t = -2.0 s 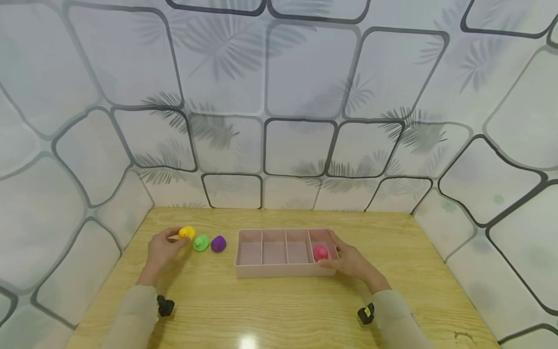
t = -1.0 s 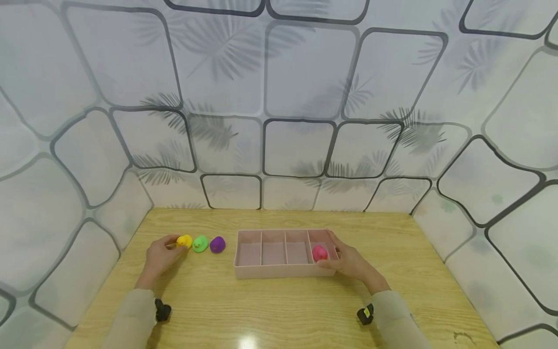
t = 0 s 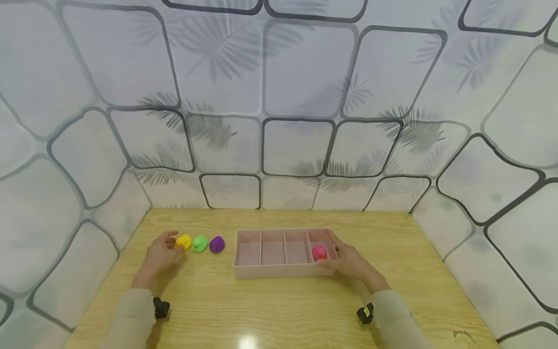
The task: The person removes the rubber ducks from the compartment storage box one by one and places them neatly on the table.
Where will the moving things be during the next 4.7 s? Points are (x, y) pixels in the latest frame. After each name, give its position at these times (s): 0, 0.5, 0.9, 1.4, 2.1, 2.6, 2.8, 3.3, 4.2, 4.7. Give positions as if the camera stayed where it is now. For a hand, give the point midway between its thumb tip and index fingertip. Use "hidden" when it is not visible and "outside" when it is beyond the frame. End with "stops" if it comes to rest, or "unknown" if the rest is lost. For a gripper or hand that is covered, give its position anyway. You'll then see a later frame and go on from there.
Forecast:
left hand: (181, 240) (185, 222) (203, 215) (231, 217) (261, 224) (283, 230) (289, 232) (303, 238) (315, 241) (322, 248)

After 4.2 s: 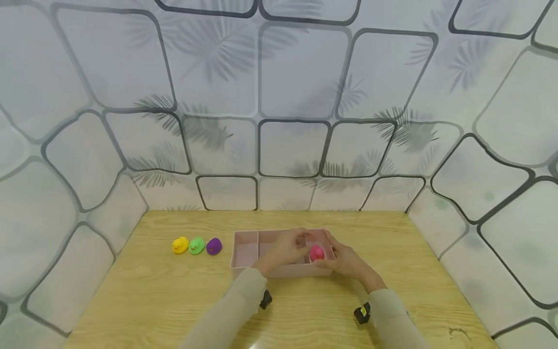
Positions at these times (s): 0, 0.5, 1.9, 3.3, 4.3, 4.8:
pink rubber duck: (316, 253) (316, 253) (317, 251) (317, 245) (304, 225) (293, 221)
left hand: (312, 241) (319, 248) (320, 254) (321, 247) (306, 224) (297, 221)

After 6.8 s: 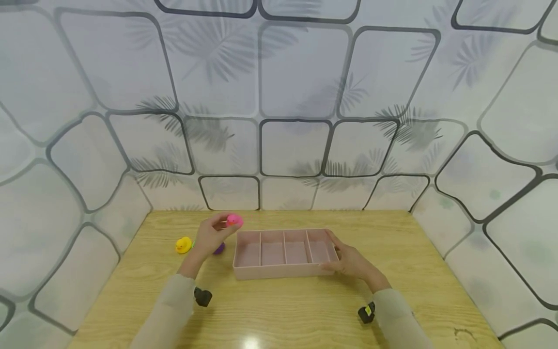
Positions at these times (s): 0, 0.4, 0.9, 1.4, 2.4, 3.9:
pink rubber duck: (235, 221) (226, 222) (213, 224) (197, 224) (175, 225) (167, 241)
left hand: (237, 220) (228, 222) (213, 223) (198, 223) (176, 224) (167, 241)

